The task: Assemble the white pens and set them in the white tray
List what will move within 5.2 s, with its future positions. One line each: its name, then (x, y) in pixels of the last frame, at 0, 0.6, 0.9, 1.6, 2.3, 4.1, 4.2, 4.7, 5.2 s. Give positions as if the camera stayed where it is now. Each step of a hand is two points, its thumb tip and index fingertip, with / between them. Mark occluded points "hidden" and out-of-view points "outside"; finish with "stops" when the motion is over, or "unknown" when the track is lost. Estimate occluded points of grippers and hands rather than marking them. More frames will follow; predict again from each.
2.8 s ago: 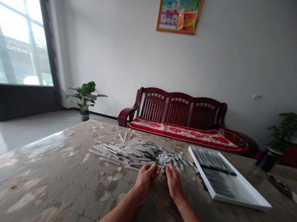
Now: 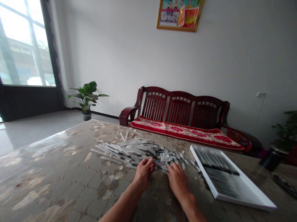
white pen: (155, 162) (156, 162) (159, 163) (159, 163) (161, 164) (232, 192) hidden hidden hidden
left hand: (154, 158)/(152, 159) (156, 159)/(153, 161) (158, 160)/(154, 162) (157, 161)/(154, 162) (160, 164)/(157, 163) (151, 158)/(149, 160) (150, 158)/(149, 161) (146, 157)/(145, 158) (148, 155)/(146, 156)
right hand: (170, 172)/(166, 168) (172, 162)/(173, 161) (171, 164)/(172, 164) (169, 164)/(170, 162) (168, 167)/(168, 167) unknown

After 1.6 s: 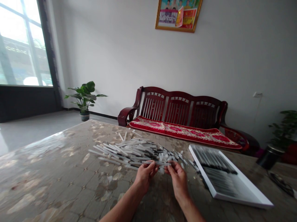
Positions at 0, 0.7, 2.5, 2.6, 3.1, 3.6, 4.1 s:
white pen: (158, 163) (160, 164) (230, 191) hidden hidden hidden hidden
white pen: hidden hidden hidden hidden hidden (149, 159) (140, 158)
left hand: (156, 161)/(153, 162) (159, 164)/(156, 163) (150, 158)/(148, 161) (149, 158)/(148, 161) (145, 158)/(144, 158) (147, 155)/(145, 157) (142, 155)/(142, 157)

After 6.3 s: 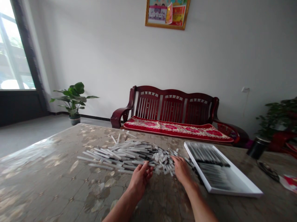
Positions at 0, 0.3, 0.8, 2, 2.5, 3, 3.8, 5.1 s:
black pen tip: hidden hidden hidden (179, 161) (174, 159) (159, 165) (158, 166) hidden
right hand: (177, 163)/(170, 156) (178, 165)/(173, 159) (176, 164)/(175, 165) (180, 163)/(178, 164) (174, 161)/(171, 161) (160, 165)/(159, 164) (158, 165)/(158, 165) (159, 162)/(157, 171)

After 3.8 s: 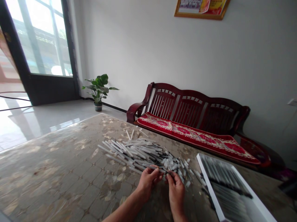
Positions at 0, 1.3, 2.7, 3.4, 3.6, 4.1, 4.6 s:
white pen: (159, 170) (161, 173) (153, 169) (159, 171) (160, 173) (162, 172) (163, 173)
translucent pen cap: hidden hidden (181, 177) (183, 176) (173, 179) (173, 176) (173, 176)
left hand: (161, 168)/(157, 168) (163, 170)/(160, 170) (158, 165)/(157, 169) (160, 175)/(163, 174) (160, 175)/(163, 174) stops
right hand: (168, 173)/(167, 172) (169, 171)/(166, 178) (179, 178)/(178, 177) (184, 177)/(181, 174) (174, 184)/(170, 178) (173, 182)/(170, 180) (177, 179)/(172, 175)

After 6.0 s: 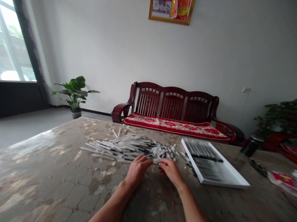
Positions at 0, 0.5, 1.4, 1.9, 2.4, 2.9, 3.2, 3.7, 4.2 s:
white pen: (155, 161) (176, 164) (212, 169) hidden hidden hidden hidden hidden hidden
white pen: hidden hidden hidden hidden hidden (143, 151) (135, 155) stops
left hand: (150, 165)/(153, 163) (148, 167)/(152, 160) (146, 163)/(150, 164) (141, 156)/(144, 156) (142, 156)/(145, 156) (141, 151)/(142, 149) (136, 147)/(136, 152) (134, 149)/(133, 151) (133, 149)/(133, 152)
right hand: (158, 164)/(157, 166) (177, 165)/(175, 167) (218, 171)/(214, 171) (163, 149)/(159, 150) (149, 148)/(147, 146) (148, 149)/(145, 149) (153, 155)/(150, 153) (162, 153)/(160, 155) (162, 157)/(160, 159)

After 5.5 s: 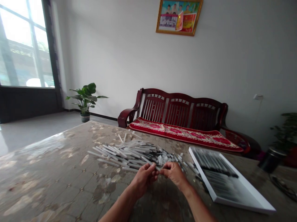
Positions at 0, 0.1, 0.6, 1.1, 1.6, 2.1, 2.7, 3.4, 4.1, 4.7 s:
right hand: (157, 170)/(161, 173) (156, 171)/(160, 173) (196, 170)/(193, 176) (199, 171)/(193, 172) (165, 166)/(165, 168) (161, 173)/(163, 170) (164, 170)/(166, 169) (164, 171)/(161, 167) (164, 170)/(163, 174) (165, 168)/(162, 177)

